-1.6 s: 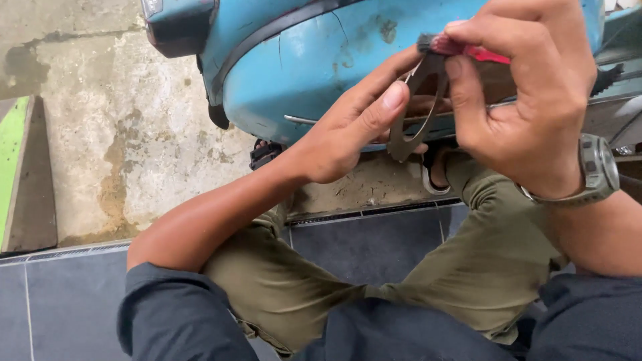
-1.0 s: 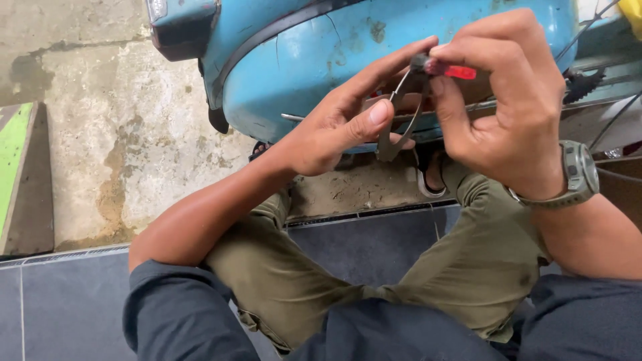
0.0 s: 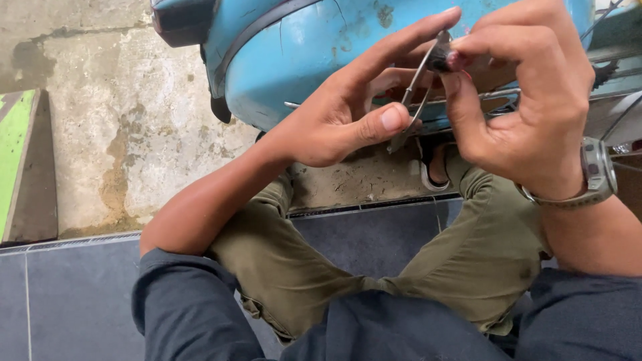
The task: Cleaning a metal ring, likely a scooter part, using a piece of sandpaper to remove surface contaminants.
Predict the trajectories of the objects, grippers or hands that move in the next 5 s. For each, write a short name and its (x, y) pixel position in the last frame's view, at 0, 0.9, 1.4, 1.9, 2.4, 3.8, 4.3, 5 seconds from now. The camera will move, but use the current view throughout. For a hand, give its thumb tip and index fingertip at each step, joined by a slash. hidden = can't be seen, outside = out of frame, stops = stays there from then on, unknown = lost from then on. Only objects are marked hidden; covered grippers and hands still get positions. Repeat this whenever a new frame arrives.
flat metal ring plate: (420, 90) (428, 84) (427, 83) (425, 79) (423, 72) (417, 67) (410, 57) (411, 63)
red toothbrush: (456, 63) (441, 95) (442, 72) (428, 99) (432, 86) (424, 91) (439, 82) (428, 87)
left hand: (401, 117)/(444, 23) (412, 126)/(449, 27) (408, 113)/(443, 16) (405, 108)/(435, 16) (398, 104)/(423, 13) (388, 88)/(414, 14) (373, 69)/outside (372, 71)/outside
right hand: (453, 59)/(463, 46) (451, 90)/(451, 77) (453, 66)/(455, 55) (437, 93)/(436, 81) (443, 74)/(441, 68) (434, 82)/(432, 73) (426, 101)/(416, 101) (426, 83)/(431, 75)

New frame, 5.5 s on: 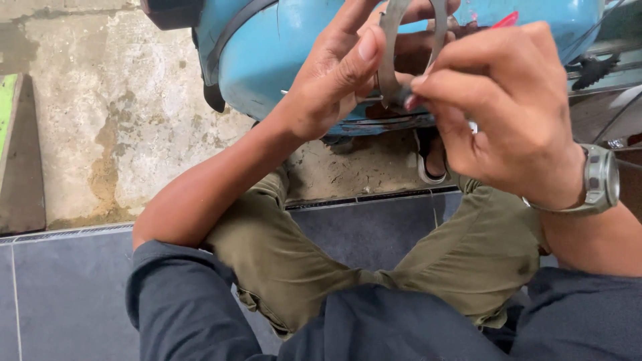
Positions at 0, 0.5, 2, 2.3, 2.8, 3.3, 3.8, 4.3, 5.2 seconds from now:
flat metal ring plate: (412, 42) (415, 47) (422, 53) (421, 52) (420, 53) (417, 50) (414, 47) (409, 46) (403, 30)
red toothbrush: (459, 60) (469, 47) (462, 54) (460, 60) (467, 54) (461, 64) (472, 48) (463, 66) (458, 52)
left hand: (374, 41)/outside (378, 36)/outside (388, 80)/outside (385, 74)/outside (381, 70)/outside (378, 63)/outside (375, 55)/outside (377, 66)/outside (375, 64)/outside
right hand: (433, 84)/(414, 83) (438, 76)/(416, 84) (438, 88)/(410, 98) (428, 97)/(408, 104) (439, 79)/(422, 78) (439, 101)/(409, 113) (442, 78)/(430, 73) (431, 92)/(417, 96) (435, 82)/(416, 82)

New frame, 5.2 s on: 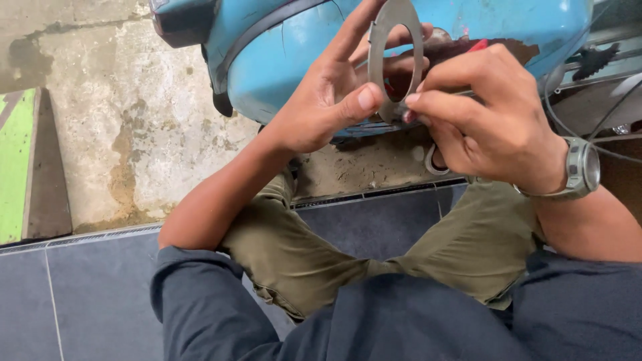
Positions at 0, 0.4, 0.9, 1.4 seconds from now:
red toothbrush: (446, 78) (433, 107) (434, 98) (425, 111)
left hand: (372, 96)/outside (375, 111)/(408, 2) (368, 116)/outside (370, 125)/(388, 2)
right hand: (427, 104)/(410, 104) (435, 119)/(427, 104) (433, 98)/(432, 87) (423, 116)/(425, 99)

